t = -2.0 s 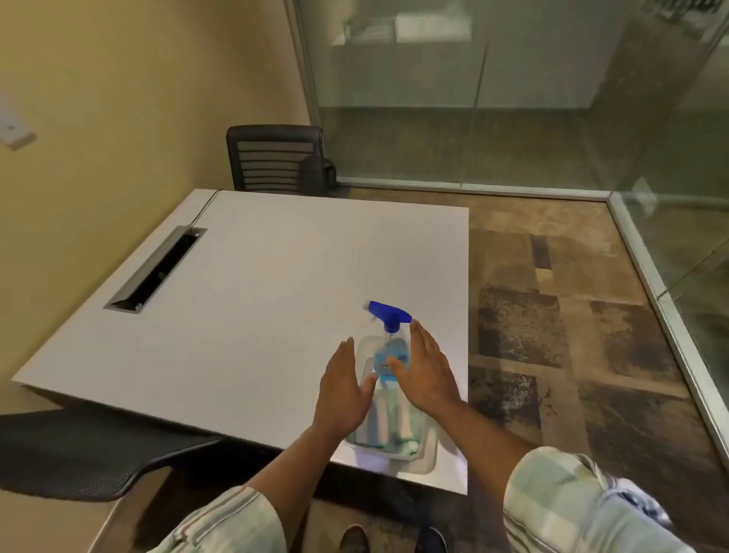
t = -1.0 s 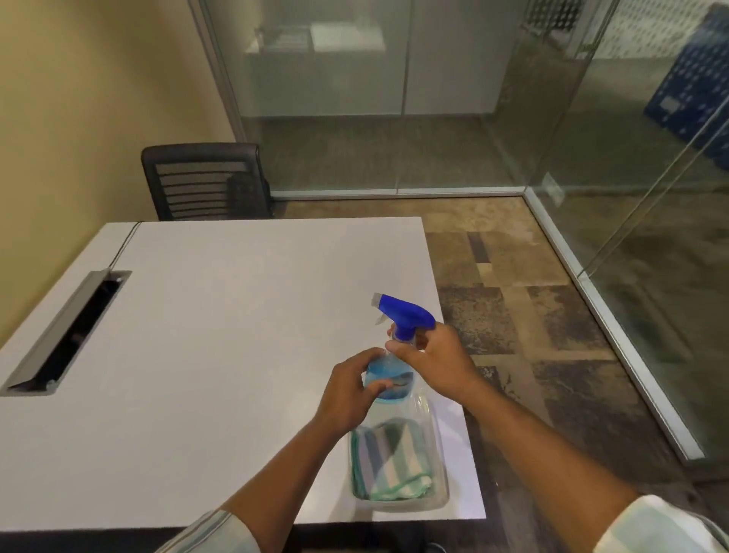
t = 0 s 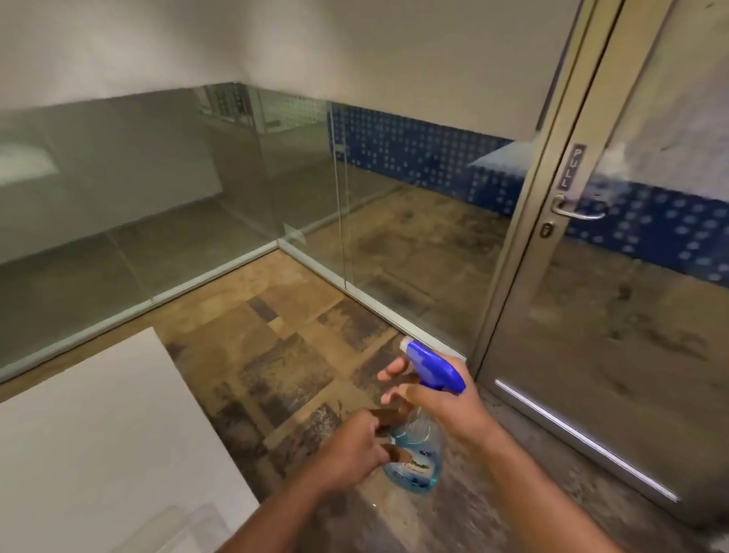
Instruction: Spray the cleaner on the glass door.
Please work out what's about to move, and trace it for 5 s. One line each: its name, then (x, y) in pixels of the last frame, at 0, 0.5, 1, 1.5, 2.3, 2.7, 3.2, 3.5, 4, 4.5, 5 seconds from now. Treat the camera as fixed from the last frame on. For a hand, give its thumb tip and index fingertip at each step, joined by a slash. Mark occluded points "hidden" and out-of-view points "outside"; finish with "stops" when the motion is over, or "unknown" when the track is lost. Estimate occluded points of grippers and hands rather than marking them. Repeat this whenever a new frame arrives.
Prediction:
clear spray bottle with blue trigger head: (419, 424) (637, 354) outside outside outside outside outside outside outside outside outside
left hand: (405, 455)/(410, 427) (600, 379)/(607, 366) (711, 230)/(703, 175) outside outside outside outside outside outside outside outside
right hand: (404, 392)/(397, 376) (645, 301)/(640, 293) outside outside outside outside outside outside outside outside outside

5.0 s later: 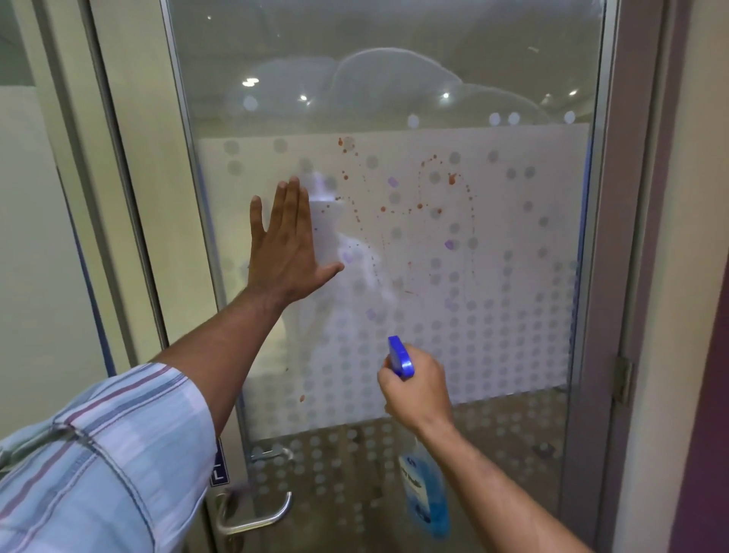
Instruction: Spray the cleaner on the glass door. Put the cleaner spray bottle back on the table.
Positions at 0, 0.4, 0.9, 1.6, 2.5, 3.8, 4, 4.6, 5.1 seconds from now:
clear spray bottle with blue trigger head: (417, 447) (488, 340) (475, 317) (404, 439) hidden hidden hidden hidden hidden
left hand: (339, 261)/(295, 189) (339, 263)/(294, 192) (347, 256)/(296, 186) (390, 468)/(354, 408) unknown
right hand: (390, 375)/(393, 382) (473, 274)/(478, 281) (453, 255)/(450, 256) (373, 380)/(360, 375) unknown

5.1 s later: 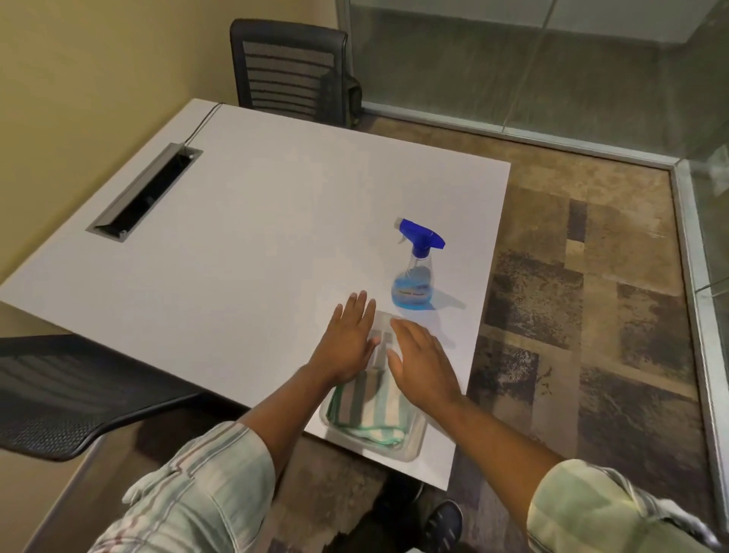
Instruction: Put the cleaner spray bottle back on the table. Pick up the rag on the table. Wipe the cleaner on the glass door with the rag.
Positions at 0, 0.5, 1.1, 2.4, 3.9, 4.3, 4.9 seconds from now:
green and white striped rag: (371, 407) (371, 407) (372, 400) (701, 343) hidden hidden hidden
left hand: (373, 335)/(367, 300) (334, 383)/(343, 338) (357, 388)/(340, 348) outside unknown
right hand: (389, 351)/(393, 324) (374, 399)/(377, 366) (374, 394)/(378, 382) outside unknown

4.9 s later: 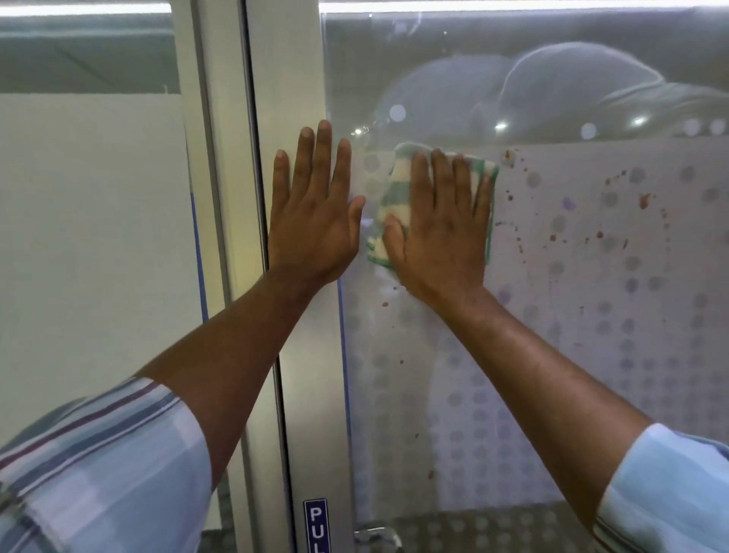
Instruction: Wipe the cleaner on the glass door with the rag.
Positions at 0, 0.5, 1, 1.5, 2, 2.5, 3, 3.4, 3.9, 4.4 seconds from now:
green and white striped rag: (433, 208) (451, 237) (444, 312) (425, 429) (419, 477) (415, 487) (447, 422) (528, 404) (541, 388) (524, 333)
left hand: (355, 194)/(334, 139) (354, 193)/(334, 139) (355, 193)/(337, 140) (359, 195)/(335, 141) (385, 310)/(354, 259) (391, 356)/(370, 306) (393, 364)/(371, 314) (392, 364)/(369, 315) (419, 357)/(385, 302) (438, 305)/(413, 253)
right hand: (394, 217)/(428, 155) (414, 233)/(452, 183) (418, 316)/(444, 262) (399, 435)/(414, 381) (392, 491)/(401, 438) (393, 508)/(402, 455) (418, 433)/(441, 381) (502, 408)/(530, 364) (517, 381)/(540, 336) (504, 351)/(513, 294)

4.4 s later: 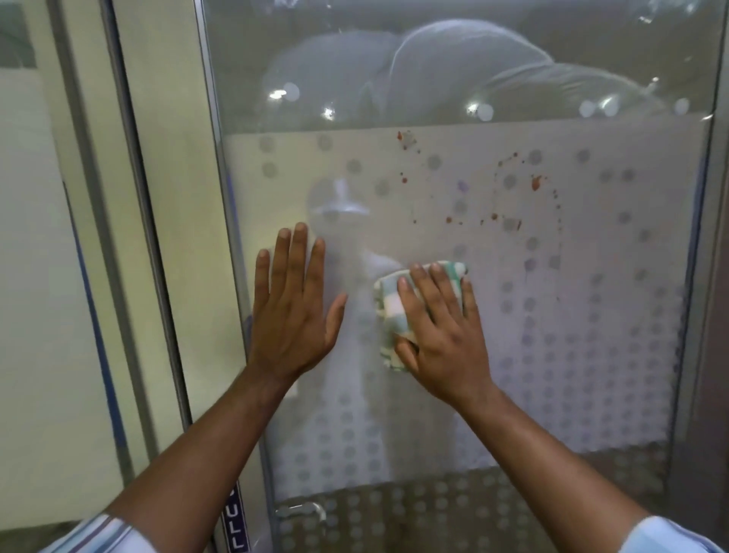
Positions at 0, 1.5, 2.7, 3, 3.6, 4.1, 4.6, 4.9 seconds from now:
green and white striped rag: (421, 314) (404, 177) (460, 236) (549, 175) (549, 151) (590, 232) (477, 322) (559, 303)
left hand: (337, 288)/(308, 237) (339, 244)/(306, 189) (384, 213)/(357, 149) (405, 213)/(381, 153) (409, 212)/(385, 152) stops
right hand: (405, 331)/(411, 275) (375, 195)/(385, 136) (440, 245)/(452, 194) (525, 170)/(552, 130) (523, 158)/(537, 104) (558, 233)/(594, 197) (450, 341)/(457, 297) (536, 308)/(557, 270)

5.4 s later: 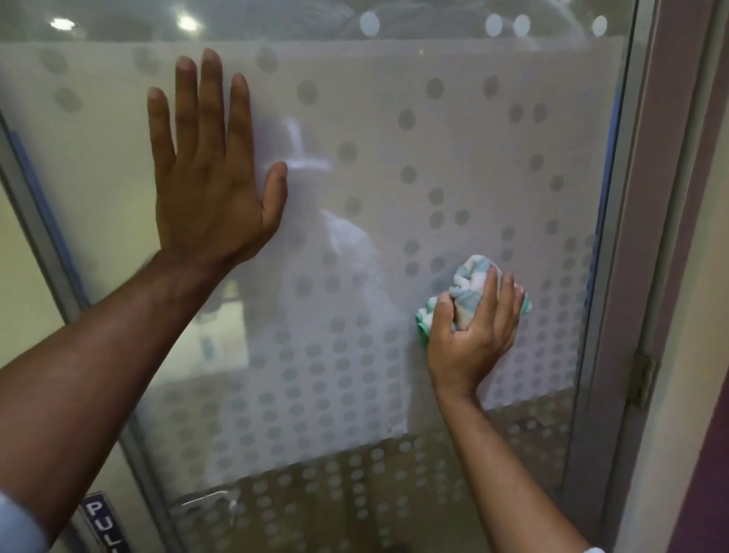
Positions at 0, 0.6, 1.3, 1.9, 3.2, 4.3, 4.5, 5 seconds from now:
green and white striped rag: (470, 303) (338, 362) (517, 265) (370, 337) (463, 368) (504, 124) (480, 102) (334, 86)
left hand: (276, 159)/(226, 71) (275, 172)/(231, 86) (304, 326)/(271, 266) (307, 328)/(277, 273) (308, 326)/(278, 271) (306, 327)/(280, 275) (308, 329)/(282, 273) (152, 256)/(89, 191)
right hand: (450, 296)/(493, 273) (312, 383)/(309, 338) (501, 250)/(536, 220) (336, 352)/(356, 307) (438, 366)/(477, 340) (474, 122)/(522, 69) (447, 99)/(496, 39) (289, 84)/(325, 3)

